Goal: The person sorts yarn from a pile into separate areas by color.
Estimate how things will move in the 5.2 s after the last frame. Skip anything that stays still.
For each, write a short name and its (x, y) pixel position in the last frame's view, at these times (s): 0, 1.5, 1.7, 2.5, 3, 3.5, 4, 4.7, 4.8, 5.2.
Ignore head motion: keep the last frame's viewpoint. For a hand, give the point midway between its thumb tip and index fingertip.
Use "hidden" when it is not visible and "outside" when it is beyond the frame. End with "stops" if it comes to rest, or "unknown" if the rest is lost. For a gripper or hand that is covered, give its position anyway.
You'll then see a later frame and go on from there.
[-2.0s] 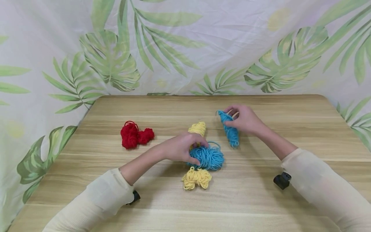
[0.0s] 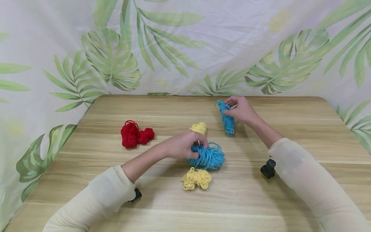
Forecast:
thick blue yarn bundle: (207, 157) (206, 142) (204, 139) (203, 124) (200, 118) (197, 112) (196, 109) stops
left hand: (196, 152) (193, 138) (191, 135) (190, 123) (187, 116) (186, 111) (185, 108) stops
right hand: (216, 108) (215, 105) (215, 105) (213, 106) (213, 106) (213, 108) (215, 110) (213, 119) (214, 120) (214, 124)

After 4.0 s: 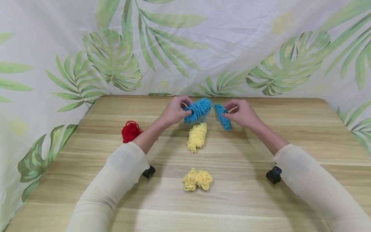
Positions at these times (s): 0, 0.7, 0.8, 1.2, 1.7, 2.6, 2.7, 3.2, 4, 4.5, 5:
thick blue yarn bundle: (197, 110) (196, 108) (196, 108) (196, 109) (196, 110) (198, 112) (198, 112) (202, 113) stops
left hand: (186, 109) (185, 106) (185, 106) (185, 107) (186, 108) (186, 110) (187, 110) (191, 111) (193, 112) (188, 113) (186, 115)
right hand: (216, 111) (214, 120) (215, 121) (215, 125) (214, 130) (213, 136) (212, 137) (211, 140) (202, 155) (197, 168) (194, 177)

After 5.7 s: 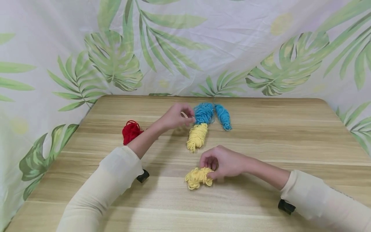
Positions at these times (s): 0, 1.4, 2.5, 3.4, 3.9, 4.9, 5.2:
small bow-shaped yellow yarn: (199, 178) (216, 153) (229, 142) (245, 132) (254, 128) (265, 123) (267, 122)
left hand: (187, 119) (189, 130) (192, 133) (195, 135) stops
right hand: (199, 173) (215, 149) (229, 139) (244, 131) (252, 127) (264, 122) (266, 121)

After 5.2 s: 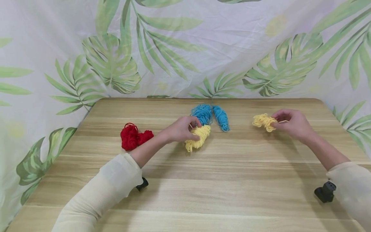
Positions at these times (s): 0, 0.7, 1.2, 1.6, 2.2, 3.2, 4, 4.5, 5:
small bow-shaped yellow yarn: (265, 122) (269, 121) (274, 123) (279, 123) (282, 124) stops
oblong yellow yarn bundle: (198, 137) (201, 135) (205, 133) (207, 133) (210, 132) (218, 133) (229, 135) (235, 135) (238, 135)
left hand: (193, 134) (196, 131) (199, 129) (201, 129) (205, 129) (213, 130) (223, 131) (229, 131) (232, 131)
right hand: (263, 121) (267, 121) (272, 122) (277, 123) (280, 125) stops

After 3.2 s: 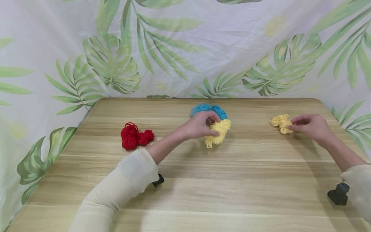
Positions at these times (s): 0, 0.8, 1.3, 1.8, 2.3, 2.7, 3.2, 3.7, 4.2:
oblong yellow yarn bundle: (218, 133) (229, 134) (234, 135) (238, 134) (243, 132) (247, 132) (252, 133) (256, 131) (261, 130)
left hand: (212, 129) (223, 131) (228, 131) (231, 130) (237, 128) (241, 128) (245, 129) (249, 126) (252, 125)

